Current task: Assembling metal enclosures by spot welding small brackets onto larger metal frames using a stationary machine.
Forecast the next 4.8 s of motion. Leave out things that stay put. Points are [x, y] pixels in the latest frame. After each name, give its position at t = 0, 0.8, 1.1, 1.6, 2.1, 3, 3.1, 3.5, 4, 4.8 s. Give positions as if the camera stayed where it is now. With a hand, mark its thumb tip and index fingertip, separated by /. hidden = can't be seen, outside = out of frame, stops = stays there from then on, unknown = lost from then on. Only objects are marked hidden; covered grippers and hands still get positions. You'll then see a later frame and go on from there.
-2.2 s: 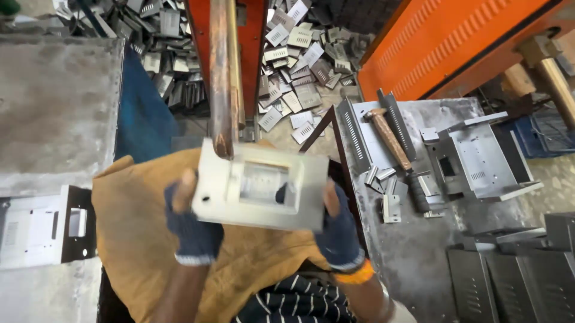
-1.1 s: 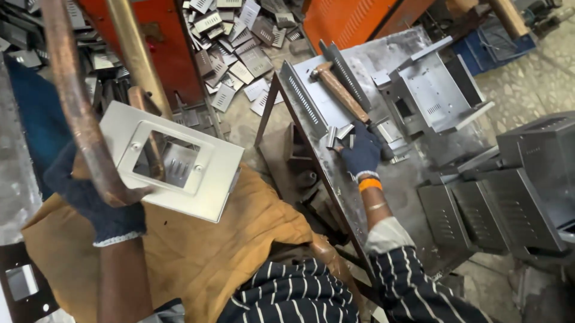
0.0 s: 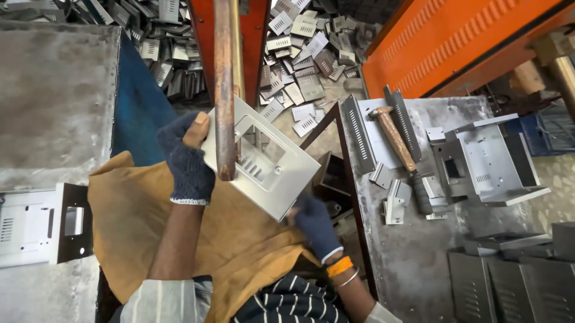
metal enclosure frame with window: [261, 160] [267, 179] [275, 177] [274, 177] [271, 178] [272, 177] [275, 177] [274, 178] [273, 177] [257, 151]
small metal bracket: [292, 214] [254, 188] [262, 171] [259, 171] [258, 172] [257, 174] [259, 174] [259, 175] [258, 175] [252, 162]
left hand: [201, 115]/[204, 139] [233, 123]/[226, 140] [234, 126]/[237, 123] [234, 122]/[228, 139] [234, 124]/[235, 134] [232, 131]/[232, 127] [229, 132]/[226, 134] [235, 134]/[233, 129] [227, 130]/[225, 137] [194, 113]/[203, 121]
right hand: [284, 216]/[287, 203] [273, 190]/[260, 173] [265, 185]/[253, 165] [256, 188]/[241, 170] [255, 187]/[245, 167] [258, 189]/[247, 173] [258, 189]/[245, 172] [258, 190]/[247, 177] [259, 189]/[250, 175] [301, 165]/[293, 153]

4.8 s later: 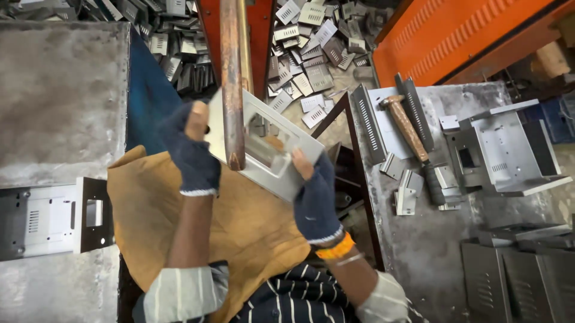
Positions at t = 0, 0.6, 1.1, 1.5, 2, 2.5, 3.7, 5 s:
metal enclosure frame with window: [265, 145] [248, 138] [262, 139] [267, 155] [280, 171] [211, 230] [54, 227] [54, 227]
small metal bracket: [260, 157] [256, 147] [266, 148] [270, 154] [241, 202] [212, 250] hidden hidden
left hand: [201, 108]/[210, 117] [180, 106]/[186, 131] [199, 114]/[208, 127] [179, 133]/[208, 132] [196, 155]/[218, 153] [156, 222]/[164, 249] [147, 186]/[144, 183] [360, 175]/[357, 175]
right hand: [310, 160]/[302, 147] [281, 142]/[276, 134] [300, 146]/[293, 138] [307, 157]/[300, 148] [321, 156]/[312, 152] [255, 229]/[261, 217] [282, 200]/[284, 192] [474, 114]/[475, 125]

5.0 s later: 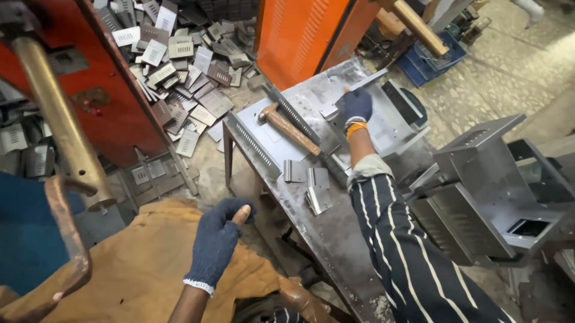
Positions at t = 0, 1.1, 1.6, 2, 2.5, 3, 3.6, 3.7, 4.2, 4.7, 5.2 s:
metal enclosure frame with window: [391, 112] hidden outside [6, 322] [42, 293] outside outside outside outside outside outside
small metal bracket: [295, 170] [295, 170] [295, 170] [285, 169] [298, 170] [157, 234] [97, 276] [100, 276] [95, 278] [94, 278] [99, 276]
left hand: [246, 209]/[247, 208] outside outside/[8, 243] [84, 268]/outside [11, 251]/outside outside/[20, 267] [33, 241]/[42, 247] [30, 250]/[36, 246] [20, 248]/[43, 241] [37, 247]/[45, 235] [42, 243]/[52, 235]
right hand: [345, 87]/[351, 96] [92, 257]/[97, 273] [189, 222]/[176, 233] [290, 177]/[292, 163] [291, 168]/[298, 158] [165, 228]/[149, 221] [97, 299]/[97, 275] [99, 297]/[97, 277] [98, 300]/[94, 278] [93, 299]/[95, 290] [96, 298]/[98, 290]

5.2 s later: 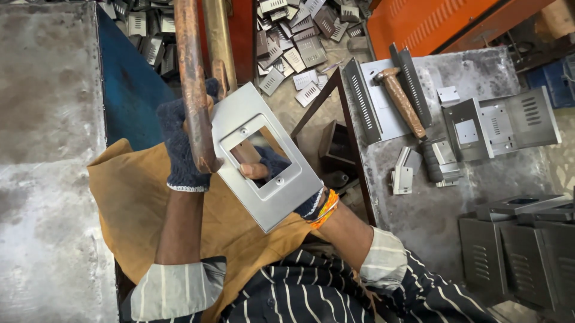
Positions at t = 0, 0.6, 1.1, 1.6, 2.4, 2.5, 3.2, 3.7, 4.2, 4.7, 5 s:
metal enclosure frame with window: [262, 158] [265, 156] [268, 152] [225, 126] [206, 121] [206, 124] [210, 130] [233, 127] [267, 196] [57, 207] [0, 219]
small metal bracket: [246, 153] [248, 153] [251, 152] [232, 137] hidden hidden [221, 139] [239, 134] [274, 192] [56, 234] hidden
left hand: [207, 107]/[211, 105] [211, 114]/[198, 107] [214, 102]/[211, 116] [150, 118]/[160, 122] [219, 178]/[220, 150] [222, 179]/[220, 150] [140, 152]/[154, 102] [160, 149]/[178, 101] [137, 173]/[191, 148] [18, 229]/[30, 231] [41, 237]/[25, 240]
right hand: [242, 169]/[234, 165] [244, 168]/[236, 165] [251, 171]/[248, 149] [271, 129]/[269, 119] [255, 120]/[247, 106] [253, 122]/[247, 109] [260, 124]/[252, 110] [287, 118]/[277, 104] [321, 157]/[305, 151] [179, 228]/[183, 180] [236, 209]/[237, 185]

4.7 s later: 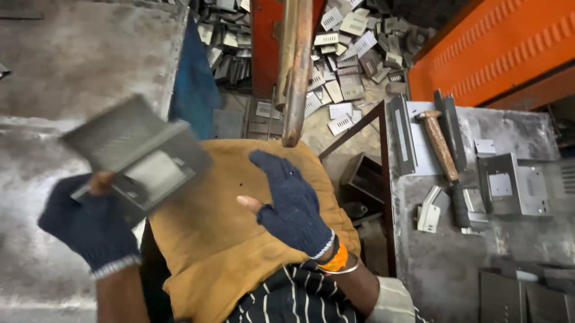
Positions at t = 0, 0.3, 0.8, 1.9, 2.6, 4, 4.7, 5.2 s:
metal enclosure frame with window: [139, 161] [69, 168] hidden hidden [220, 171] stops
metal enclosure frame with window: [526, 186] [526, 186] [526, 186] [540, 202] [322, 148] [285, 141] [298, 153] [308, 154]
small metal bracket: [436, 199] [436, 199] [436, 199] [436, 199] [436, 199] [453, 191] [436, 166] [399, 160]
left hand: [111, 171]/[115, 177] [96, 193]/[83, 192] [309, 175]/[309, 171] [471, 199]/[456, 169] [242, 157]/[246, 138] [259, 113]/[261, 114] [275, 102]/[277, 104] [282, 136]/[261, 97]
right hand: [242, 201]/[256, 159] [285, 199]/[290, 178] [423, 181]/[431, 173] [568, 213]/[567, 211] [366, 130]/[349, 142] [428, 200]/[456, 204] [452, 163]/[439, 166] [350, 161]/[348, 141]

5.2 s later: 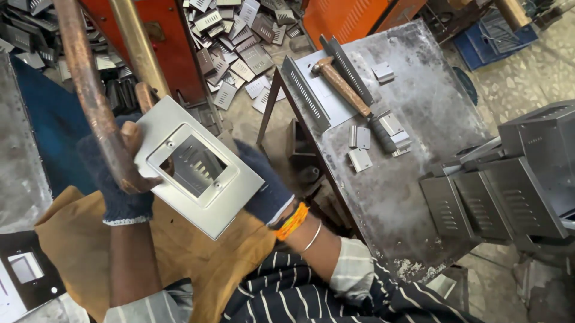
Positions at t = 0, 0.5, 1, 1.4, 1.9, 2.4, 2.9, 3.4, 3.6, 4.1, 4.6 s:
metal enclosure frame with window: [198, 167] [197, 162] [201, 172] [201, 171] [209, 173] [209, 174] [210, 173] [216, 175] [218, 175] [213, 173] [220, 178]
small metal bracket: [278, 138] [189, 163] [180, 180] [184, 170] [186, 172] [186, 173] [187, 172] [191, 174] [191, 176] [189, 174] [195, 180]
left hand: [162, 161]/[120, 130] [130, 122]/[116, 114] [92, 125]/[129, 124] [128, 129]/[143, 139] [148, 131]/[145, 147] [147, 135]/[149, 139] [135, 139]/[143, 137] [142, 144]/[144, 135] [159, 138]/[154, 141] [132, 136]/[150, 137] [152, 147]/[145, 143]
right hand: [233, 159]/[227, 138] [198, 166]/[192, 145] [187, 176]/[187, 155] [188, 184]/[183, 176] [191, 188]/[182, 176] [192, 189]/[181, 175] [193, 187]/[185, 182] [195, 192]/[188, 184] [192, 193]/[185, 187] [193, 190]/[185, 185] [196, 195]/[186, 184]

